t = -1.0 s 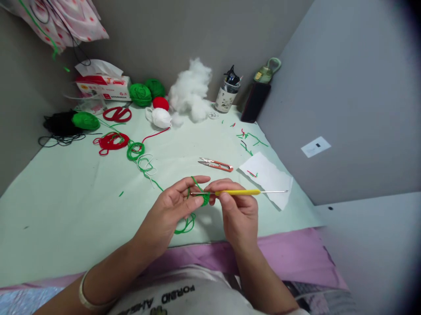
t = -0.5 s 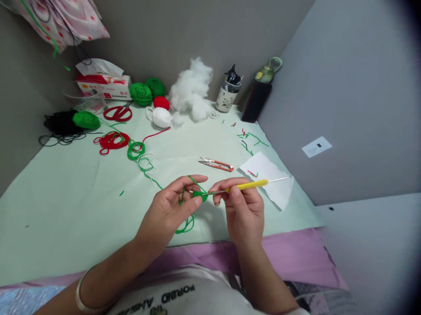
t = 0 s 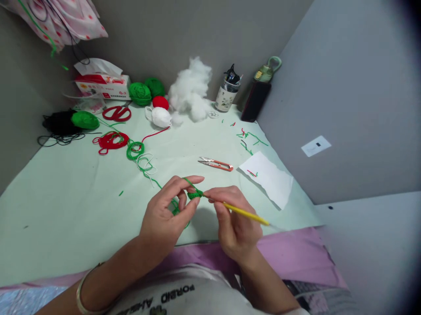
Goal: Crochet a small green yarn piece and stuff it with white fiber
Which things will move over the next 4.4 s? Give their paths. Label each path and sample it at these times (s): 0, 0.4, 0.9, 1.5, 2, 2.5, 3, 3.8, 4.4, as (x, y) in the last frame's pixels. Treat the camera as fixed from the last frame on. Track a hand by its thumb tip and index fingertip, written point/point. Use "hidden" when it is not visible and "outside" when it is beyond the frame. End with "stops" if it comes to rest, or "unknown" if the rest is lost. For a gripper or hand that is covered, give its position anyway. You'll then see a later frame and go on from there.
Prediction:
yellow-handled crochet hook: (242, 212) (252, 195) (245, 207) (244, 183) (253, 199) (237, 224) (238, 197) (244, 193) (240, 185)
small green crochet piece: (195, 194) (198, 194) (198, 191) (201, 195) (197, 194) (195, 195) (202, 197) (200, 197) (204, 196)
left hand: (197, 198)/(203, 179) (202, 190)/(205, 174) (201, 186)/(206, 176) (202, 192)/(205, 178) (203, 194)/(204, 178) (201, 196)/(203, 178) (205, 193)/(206, 174) (202, 190)/(206, 172) (206, 194)/(207, 178)
right hand: (216, 204)/(206, 198) (228, 192)/(220, 190) (217, 198)/(211, 190) (230, 183)/(220, 187) (230, 196)/(219, 193) (211, 208)/(200, 203) (219, 193)/(211, 191) (225, 189)/(218, 189) (227, 184)/(217, 187)

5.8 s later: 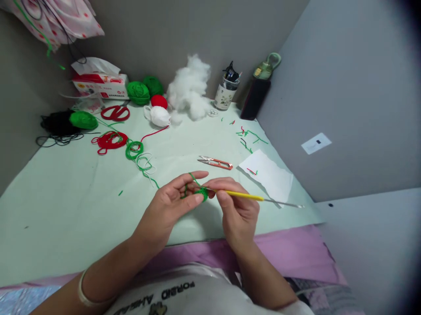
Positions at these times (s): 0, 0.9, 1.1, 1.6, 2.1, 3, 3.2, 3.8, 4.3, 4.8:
yellow-handled crochet hook: (239, 195) (244, 182) (246, 200) (227, 229) (215, 225) (250, 176) (234, 162) (198, 148) (213, 149) (271, 166)
small green crochet piece: (203, 194) (200, 193) (197, 193) (199, 200) (197, 190) (199, 195) (204, 177) (180, 168) (185, 164) (233, 182)
left hand: (207, 192)/(206, 171) (200, 192)/(203, 177) (199, 192)/(203, 176) (202, 188)/(204, 172) (203, 186)/(203, 171) (203, 190)/(211, 174) (210, 175)/(211, 156) (187, 168)/(187, 157) (189, 161)/(192, 153) (241, 189)/(235, 159)
right hand: (220, 189)/(209, 188) (231, 182)/(219, 185) (225, 194)/(214, 190) (211, 201)/(199, 196) (207, 199)/(199, 189) (237, 174)/(225, 182) (216, 161)/(206, 163) (193, 147)/(188, 155) (199, 150)/(192, 153) (262, 161)/(247, 163)

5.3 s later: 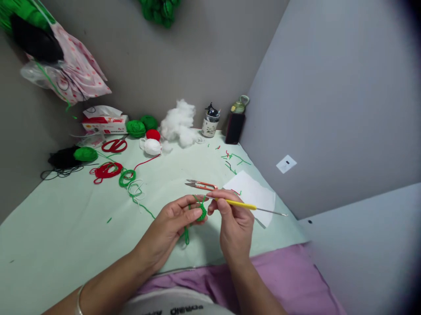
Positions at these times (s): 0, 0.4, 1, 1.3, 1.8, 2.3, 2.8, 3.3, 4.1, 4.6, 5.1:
yellow-handled crochet hook: (237, 204) (231, 205) (220, 218) (218, 209) (218, 205) (208, 243) (206, 239) (216, 206) (219, 203) (205, 250) (206, 241)
small green crochet piece: (201, 213) (193, 212) (195, 217) (189, 213) (183, 214) (187, 220) (184, 213) (193, 215) stops
left hand: (207, 207)/(211, 201) (197, 206)/(201, 201) (195, 214)/(197, 192) (191, 211)/(192, 193) (185, 211)/(187, 196) (187, 209)/(191, 193) (191, 208)/(194, 192) (196, 216)/(197, 194) (189, 212)/(193, 196) (193, 213)/(193, 193) (193, 210)/(195, 196)
right hand: (218, 198)/(210, 197) (214, 201)/(206, 200) (201, 212)/(196, 210) (204, 205)/(197, 205) (207, 203)/(196, 209) (196, 221)/(184, 214) (194, 217)/(184, 210) (203, 203)/(196, 205) (212, 201)/(201, 207) (197, 223)/(186, 215) (197, 218)/(188, 209)

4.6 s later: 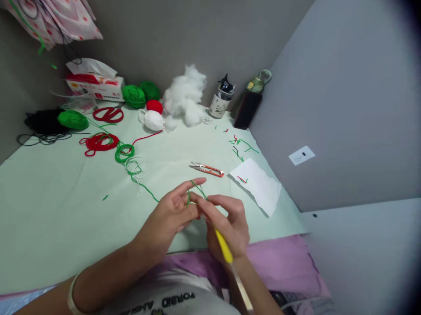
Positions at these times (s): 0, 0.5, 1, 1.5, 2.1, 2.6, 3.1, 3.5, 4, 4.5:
yellow-handled crochet hook: (224, 246) (224, 235) (242, 197) (219, 242) (235, 226) (242, 195) (234, 235) (235, 218) (237, 203) (236, 227)
left hand: (208, 201)/(205, 177) (207, 198)/(207, 181) (206, 198)/(209, 184) (205, 198)/(205, 180) (204, 195)/(208, 184) (205, 197)/(209, 185) (204, 198)/(206, 183) (207, 199)/(207, 181) (207, 202)/(210, 185) (203, 201)/(203, 181)
right hand: (211, 212)/(201, 204) (211, 207)/(203, 197) (224, 193)/(215, 195) (209, 213)/(199, 203) (215, 208)/(207, 201) (230, 193)/(218, 197) (216, 210)/(204, 203) (212, 205)/(203, 199) (221, 196)/(213, 197) (212, 211)/(202, 204)

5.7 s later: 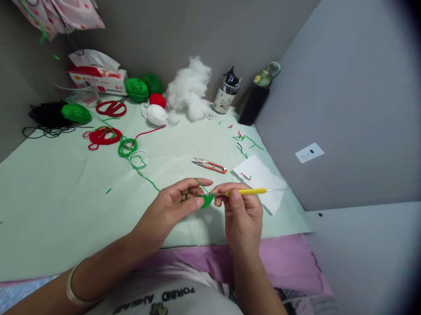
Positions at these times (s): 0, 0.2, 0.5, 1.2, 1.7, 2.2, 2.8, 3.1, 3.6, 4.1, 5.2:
yellow-handled crochet hook: (246, 192) (250, 197) (219, 237) (254, 207) (247, 190) (219, 238) (222, 233) (239, 202) (248, 209) (245, 200) (252, 204)
small green crochet piece: (207, 200) (202, 201) (204, 195) (200, 194) (204, 201) (204, 196) (201, 202) (207, 201) (199, 198) (204, 200) (197, 194)
right hand: (231, 190)/(219, 192) (234, 194)/(219, 195) (211, 208)/(201, 200) (226, 198)/(218, 194) (235, 189)/(221, 193) (211, 209)/(201, 199) (213, 206)/(205, 196) (225, 194)/(215, 194) (224, 201)/(212, 197) (227, 196)/(217, 196) (227, 197)/(220, 193)

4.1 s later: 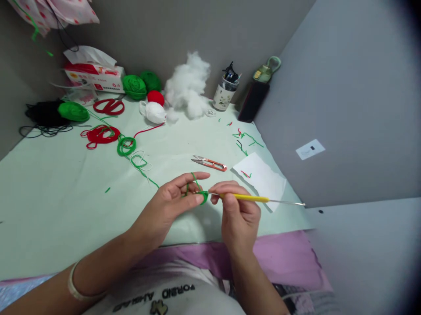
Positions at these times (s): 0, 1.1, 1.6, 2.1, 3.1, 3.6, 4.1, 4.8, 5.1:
yellow-handled crochet hook: (244, 197) (252, 201) (245, 188) (254, 208) (251, 226) (220, 232) (243, 191) (242, 229) (240, 203)
small green crochet piece: (203, 197) (196, 191) (202, 199) (199, 194) (201, 196) (198, 202) (203, 197) (203, 201) (204, 197)
left hand: (205, 192)/(206, 174) (204, 189)/(208, 177) (205, 196)/(209, 181) (199, 197)/(205, 181) (202, 191)/(208, 176) (205, 190)/(208, 174) (204, 192)/(211, 181) (204, 195)/(207, 175) (209, 197)/(211, 178)
right hand: (226, 193)/(216, 194) (226, 194)/(218, 190) (233, 186)/(221, 190) (230, 203)/(219, 200) (220, 207)/(210, 199) (209, 206)/(202, 195) (227, 188)/(217, 188) (217, 207)/(208, 198) (218, 197)/(209, 193)

